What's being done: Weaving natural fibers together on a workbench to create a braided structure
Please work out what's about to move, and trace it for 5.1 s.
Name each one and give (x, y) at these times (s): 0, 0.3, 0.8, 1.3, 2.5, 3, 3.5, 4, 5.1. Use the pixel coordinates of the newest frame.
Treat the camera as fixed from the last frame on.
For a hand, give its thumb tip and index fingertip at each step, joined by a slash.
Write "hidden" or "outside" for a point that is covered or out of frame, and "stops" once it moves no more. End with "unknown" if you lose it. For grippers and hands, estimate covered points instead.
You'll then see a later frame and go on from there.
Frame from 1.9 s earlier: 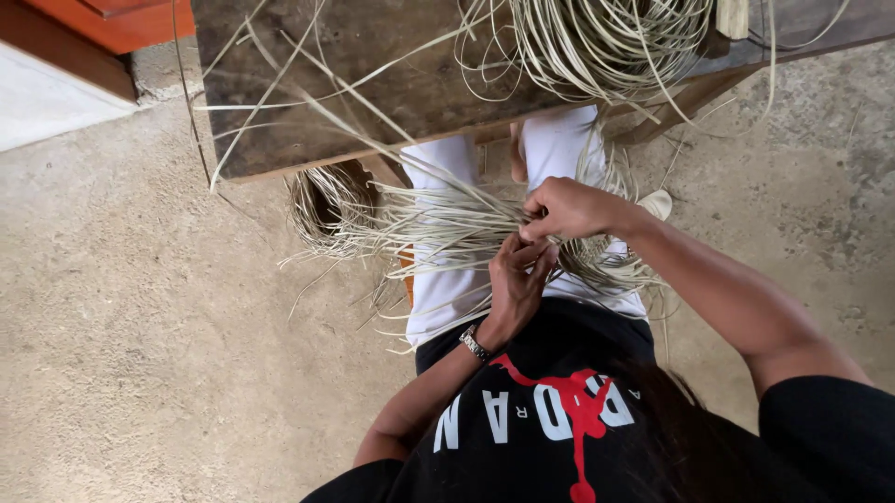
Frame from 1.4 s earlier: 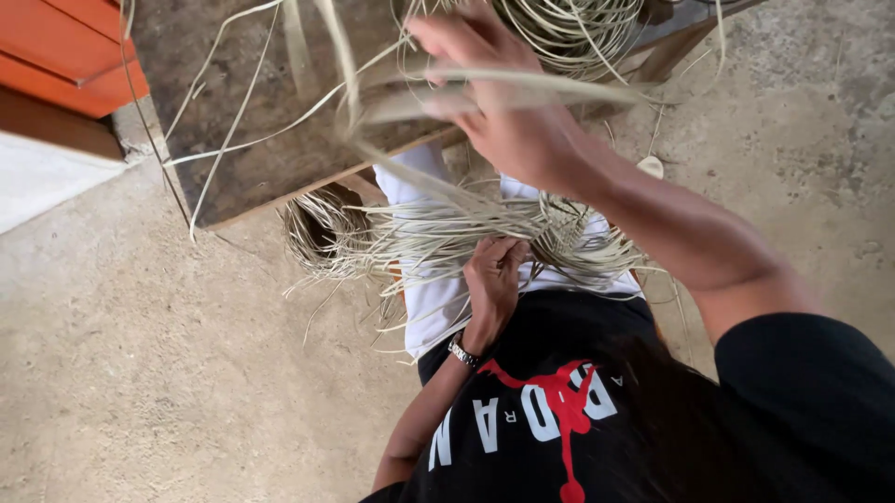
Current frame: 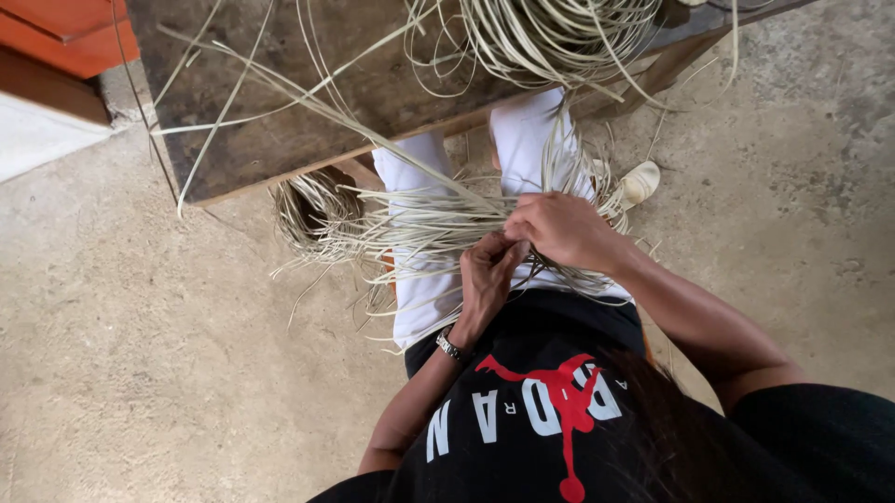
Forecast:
left hand: (525, 246)/(526, 246) (514, 237)/(522, 239) (525, 240)/(524, 240) (523, 236)/(526, 238) (530, 235)/(530, 234) (534, 231)/(534, 230) (529, 233)/(533, 232) (532, 240)/(537, 247) (539, 232)/(536, 235)
right hand: (505, 237)/(522, 242) (516, 263)/(519, 257) (540, 264)/(537, 257) (541, 268)/(547, 272) (547, 265)/(555, 256) (527, 225)/(536, 230) (531, 233)/(537, 229) (542, 258)/(549, 252) (551, 242)/(572, 264)

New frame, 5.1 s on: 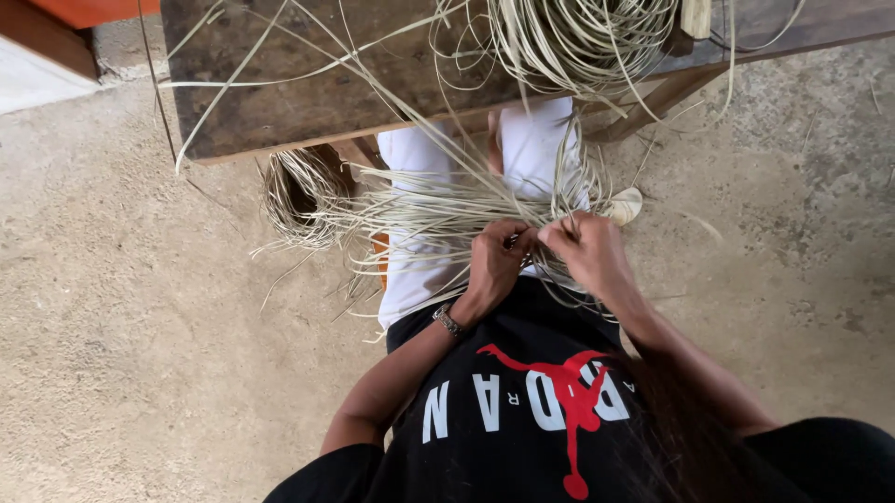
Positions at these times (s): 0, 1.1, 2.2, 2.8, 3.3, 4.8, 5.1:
left hand: (537, 227)/(533, 230) (540, 235)/(537, 244) (542, 232)/(542, 236) (530, 226)/(526, 251) (530, 212)/(529, 218) (534, 228)/(534, 236) (534, 230)/(521, 254)
right hand: (547, 237)/(564, 259) (547, 227)/(553, 233) (543, 238)/(553, 232) (558, 264)/(563, 265) (551, 247)/(550, 250) (517, 225)/(549, 219) (536, 265)/(574, 267)

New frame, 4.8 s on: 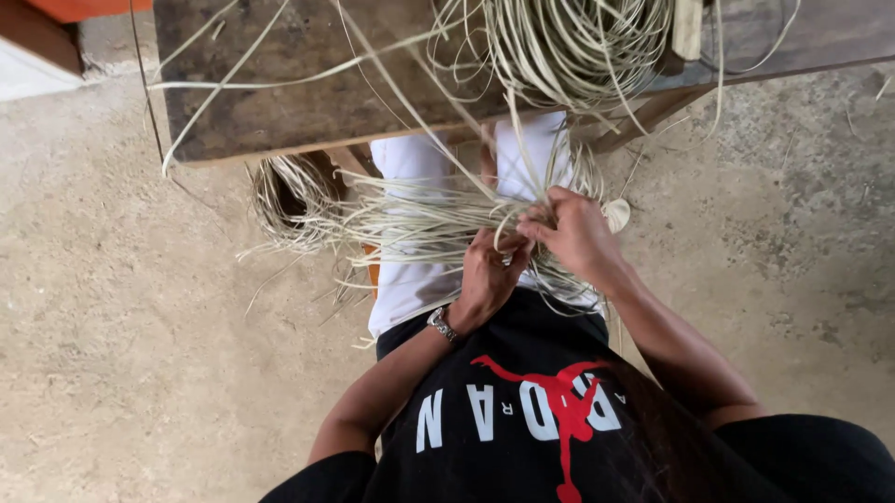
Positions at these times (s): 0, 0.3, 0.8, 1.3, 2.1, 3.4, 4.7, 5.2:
partly woven fiber piece with loose strands: (512, 224) (516, 223) (523, 229) (518, 229) (528, 232) (523, 238) (526, 227) (520, 220)
left hand: (529, 240)/(529, 247) (528, 241)/(515, 265) (525, 237)/(521, 258) (535, 244)/(530, 248) (532, 234)/(514, 264) (548, 253)/(543, 253) (513, 223)/(531, 213) (519, 230)/(516, 204)
right hand: (512, 237)/(544, 231) (531, 276)/(568, 279) (538, 254)/(555, 280) (534, 219)/(537, 233) (534, 275)/(578, 282) (545, 213)/(549, 235) (500, 304)/(528, 300) (521, 255)/(518, 248)

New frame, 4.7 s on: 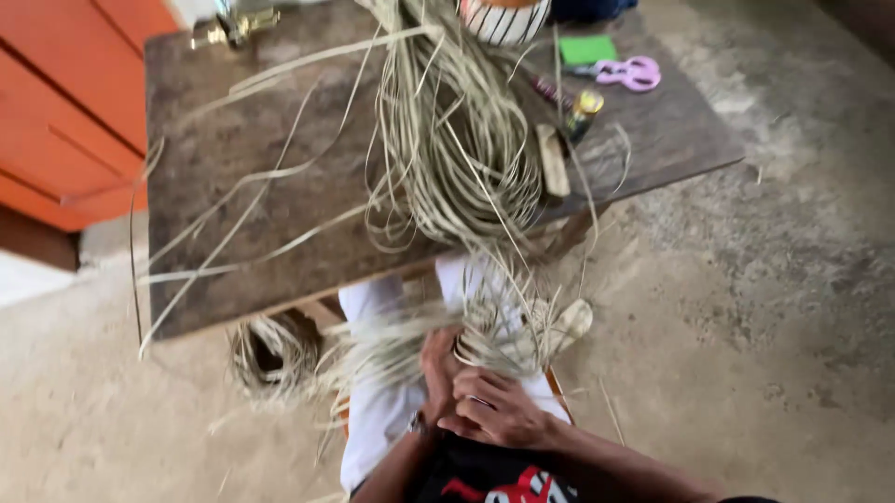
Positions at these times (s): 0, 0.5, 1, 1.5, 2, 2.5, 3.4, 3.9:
partly woven fiber piece with loose strands: (459, 347) (463, 340) (463, 337) (462, 340) (462, 349) (460, 348) (473, 357) (460, 340)
left hand: (454, 344)/(468, 332) (464, 348)/(455, 326) (402, 299)/(405, 285) (229, 240)/(167, 234) (455, 380)/(440, 395) (432, 373)/(420, 379) (462, 356)/(449, 379) (472, 345)/(472, 358)
right hand: (440, 422)/(466, 413) (471, 371)/(467, 365) (469, 382)/(487, 388) (473, 370)/(482, 375) (471, 390)/(483, 400) (470, 383)/(476, 397) (645, 462)/(627, 447) (475, 351)/(477, 353)

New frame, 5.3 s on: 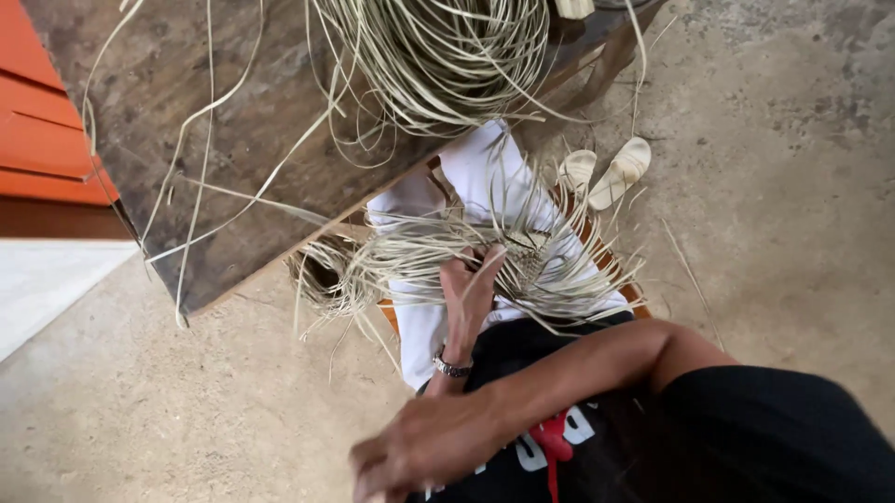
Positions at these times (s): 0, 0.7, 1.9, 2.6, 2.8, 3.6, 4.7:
partly woven fiber piece with loose strands: (503, 260) (498, 265) (488, 262) (485, 257) (469, 253) (475, 260) (458, 264)
left hand: (504, 248)/(480, 282) (385, 201)/(390, 185) (469, 274)/(469, 281) (475, 269)/(478, 275) (479, 275)/(479, 283) (484, 277)/(487, 277) (482, 278)/(482, 276)
right hand: (408, 483)/(362, 498) (516, 306)/(530, 315) (513, 300)/(525, 311) (516, 290)/(523, 283) (460, 282)/(468, 279) (485, 308)/(482, 310) (459, 288)/(464, 280)

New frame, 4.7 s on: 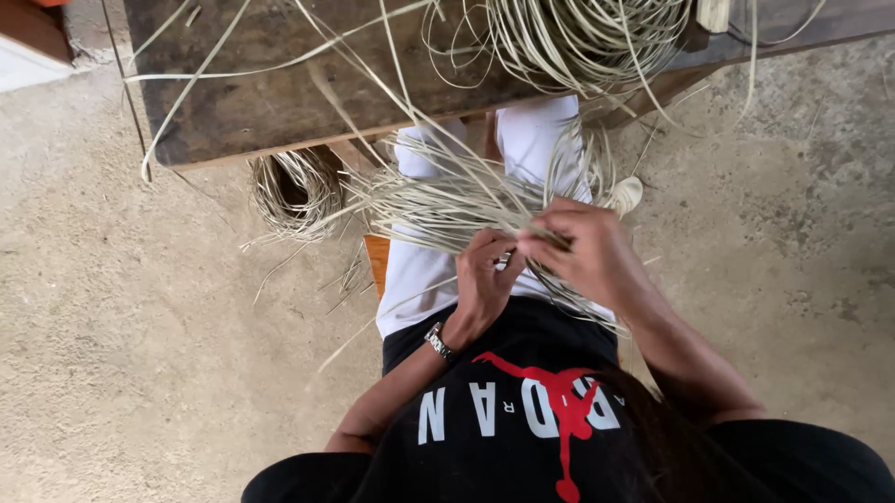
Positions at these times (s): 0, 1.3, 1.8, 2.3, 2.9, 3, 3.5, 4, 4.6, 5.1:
partly woven fiber piece with loose strands: (515, 224) (528, 227) (533, 229) (531, 226) (530, 230) (533, 228) (534, 237) stops
left hand: (524, 247)/(523, 245) (525, 239)/(528, 250) (534, 248)/(533, 258) (533, 243)/(529, 259) (532, 244)/(525, 268) (533, 249)/(525, 277) (533, 251)/(527, 268) (537, 250)/(526, 267) (538, 254)/(536, 267) (534, 245)/(541, 249)
right hand: (519, 247)/(525, 241) (553, 270)/(556, 260) (548, 267)/(544, 264) (542, 259)/(542, 251) (541, 276)/(556, 276) (542, 287)/(549, 280) (549, 281)/(555, 297) (556, 279)/(577, 299) (552, 260)/(551, 227) (562, 297)/(565, 285)

